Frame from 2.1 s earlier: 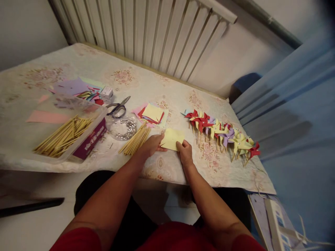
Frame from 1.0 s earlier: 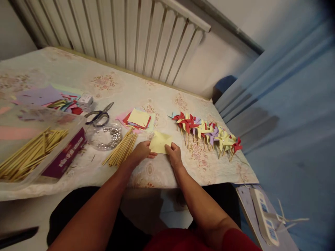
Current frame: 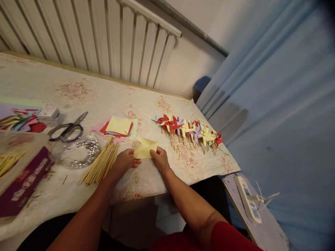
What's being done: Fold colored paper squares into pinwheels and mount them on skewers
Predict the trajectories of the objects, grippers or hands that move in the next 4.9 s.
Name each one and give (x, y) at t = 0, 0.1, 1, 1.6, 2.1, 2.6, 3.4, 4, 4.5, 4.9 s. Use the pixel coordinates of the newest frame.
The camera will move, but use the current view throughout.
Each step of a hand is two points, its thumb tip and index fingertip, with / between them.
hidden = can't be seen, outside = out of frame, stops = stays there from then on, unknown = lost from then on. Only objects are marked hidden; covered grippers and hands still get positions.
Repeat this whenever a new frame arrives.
yellow paper square: (146, 149) (145, 149) (144, 149) (144, 149) (142, 145) (140, 146) stops
yellow paper square: (119, 125) (119, 125) (119, 125) (119, 125) (119, 125) (119, 125) (119, 125) (118, 127) (121, 120) (128, 111)
left hand: (139, 156)/(138, 155) (140, 156)/(138, 155) (138, 158)/(137, 156) (137, 156)/(137, 155) (134, 154)/(136, 153) (131, 154)/(130, 148) (132, 155)/(134, 154) stops
right hand: (151, 150)/(149, 150) (151, 150)/(149, 150) (150, 151)/(148, 151) (150, 150)/(148, 151) (147, 144)/(149, 147) (148, 142)/(150, 144) (129, 132)/(123, 131) (126, 131)/(123, 133) (131, 119)/(130, 121) (140, 112)/(138, 113)

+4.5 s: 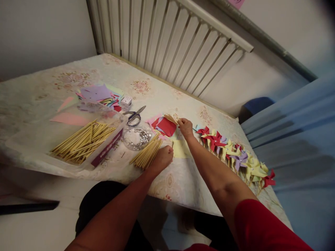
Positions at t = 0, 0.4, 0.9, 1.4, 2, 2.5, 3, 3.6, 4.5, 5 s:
yellow paper square: (171, 119) (180, 113) (190, 124) (195, 135) (181, 147) (181, 148) (175, 152) stops
right hand: (179, 120)/(176, 122) (189, 116)/(187, 117) (197, 128)/(196, 129) (205, 137)/(203, 141) (183, 153)/(180, 154) (177, 156)/(177, 154) (174, 134)/(173, 132) (163, 132)/(166, 130) (168, 131)/(167, 131) (172, 127)/(172, 130)

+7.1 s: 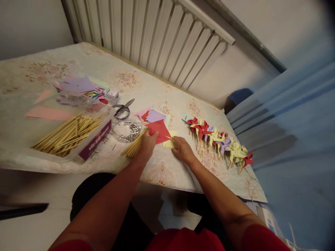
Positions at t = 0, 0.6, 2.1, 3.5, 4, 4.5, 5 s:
yellow paper square: (170, 139) (170, 137) (155, 116) stops
red paper square: hidden (158, 132) (165, 141) (174, 146) (180, 143) stops
right hand: (174, 148)/(172, 139) (172, 145)/(168, 140) (170, 126)/(170, 121) (173, 146)/(173, 143) (179, 143)/(180, 141) (181, 142)/(182, 142) (182, 142)/(183, 141)

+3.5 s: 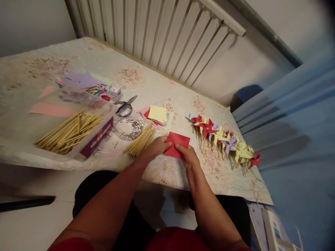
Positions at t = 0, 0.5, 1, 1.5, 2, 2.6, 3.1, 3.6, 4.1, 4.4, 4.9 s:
red paper square: (177, 145) (183, 142) (185, 142) (185, 141) (186, 141) (184, 141) (181, 142) (179, 143) (183, 143) (186, 142) (187, 142)
left hand: (173, 145)/(173, 145) (177, 142)/(173, 146) (176, 149)/(173, 149) (174, 149)/(172, 147) (174, 148)/(172, 147) (174, 144)/(171, 145) (174, 141)/(171, 142) (172, 142)/(170, 143) (173, 141)/(172, 134) (174, 144)/(177, 135) (174, 145)/(180, 133)
right hand: (176, 145)/(176, 141) (182, 142)/(184, 140) (184, 141)/(185, 141) (185, 141)/(187, 140) (185, 141)/(187, 140) (185, 143)/(186, 141) (183, 145)/(183, 142) (181, 145)/(182, 142) (184, 144)/(184, 142) (188, 144)/(188, 142) (188, 144)/(189, 141)

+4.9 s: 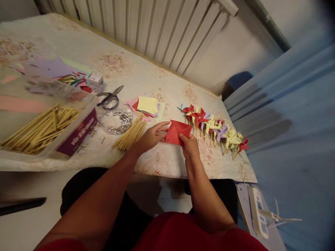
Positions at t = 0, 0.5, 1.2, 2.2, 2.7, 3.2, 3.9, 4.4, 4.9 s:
red paper square: (178, 132) (177, 133) (172, 135) (170, 136) (170, 137) (171, 136) (169, 136) (166, 134) (164, 133)
left hand: (165, 137)/(171, 124) (164, 137)/(170, 134) (168, 135)/(166, 137) (166, 136)/(165, 136) (166, 136)/(165, 137) (168, 135)/(165, 124) (168, 137)/(169, 134) (165, 134)/(166, 131) (164, 132)/(164, 132)
right hand: (179, 134)/(180, 132) (178, 134)/(178, 132) (173, 136)/(173, 133) (169, 139)/(170, 135) (169, 138)/(170, 135) (171, 136)/(171, 134) (169, 137)/(169, 135) (178, 139)/(176, 139) (180, 142)/(180, 141)

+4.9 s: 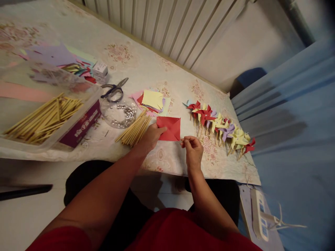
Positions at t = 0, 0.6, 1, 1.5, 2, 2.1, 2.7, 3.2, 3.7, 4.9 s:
red paper square: (169, 129) (171, 131) (171, 130) (171, 131) (171, 130) (171, 130) (171, 130) (172, 131) (173, 133) (174, 141)
right hand: (185, 139)/(185, 138) (180, 142)/(177, 137) (176, 139)/(173, 137) (174, 138)/(174, 138) (174, 137)/(174, 139) (174, 137)/(174, 138) (173, 136)/(175, 139) (172, 135)/(174, 139) (193, 130)/(195, 128) (175, 142)/(174, 142)

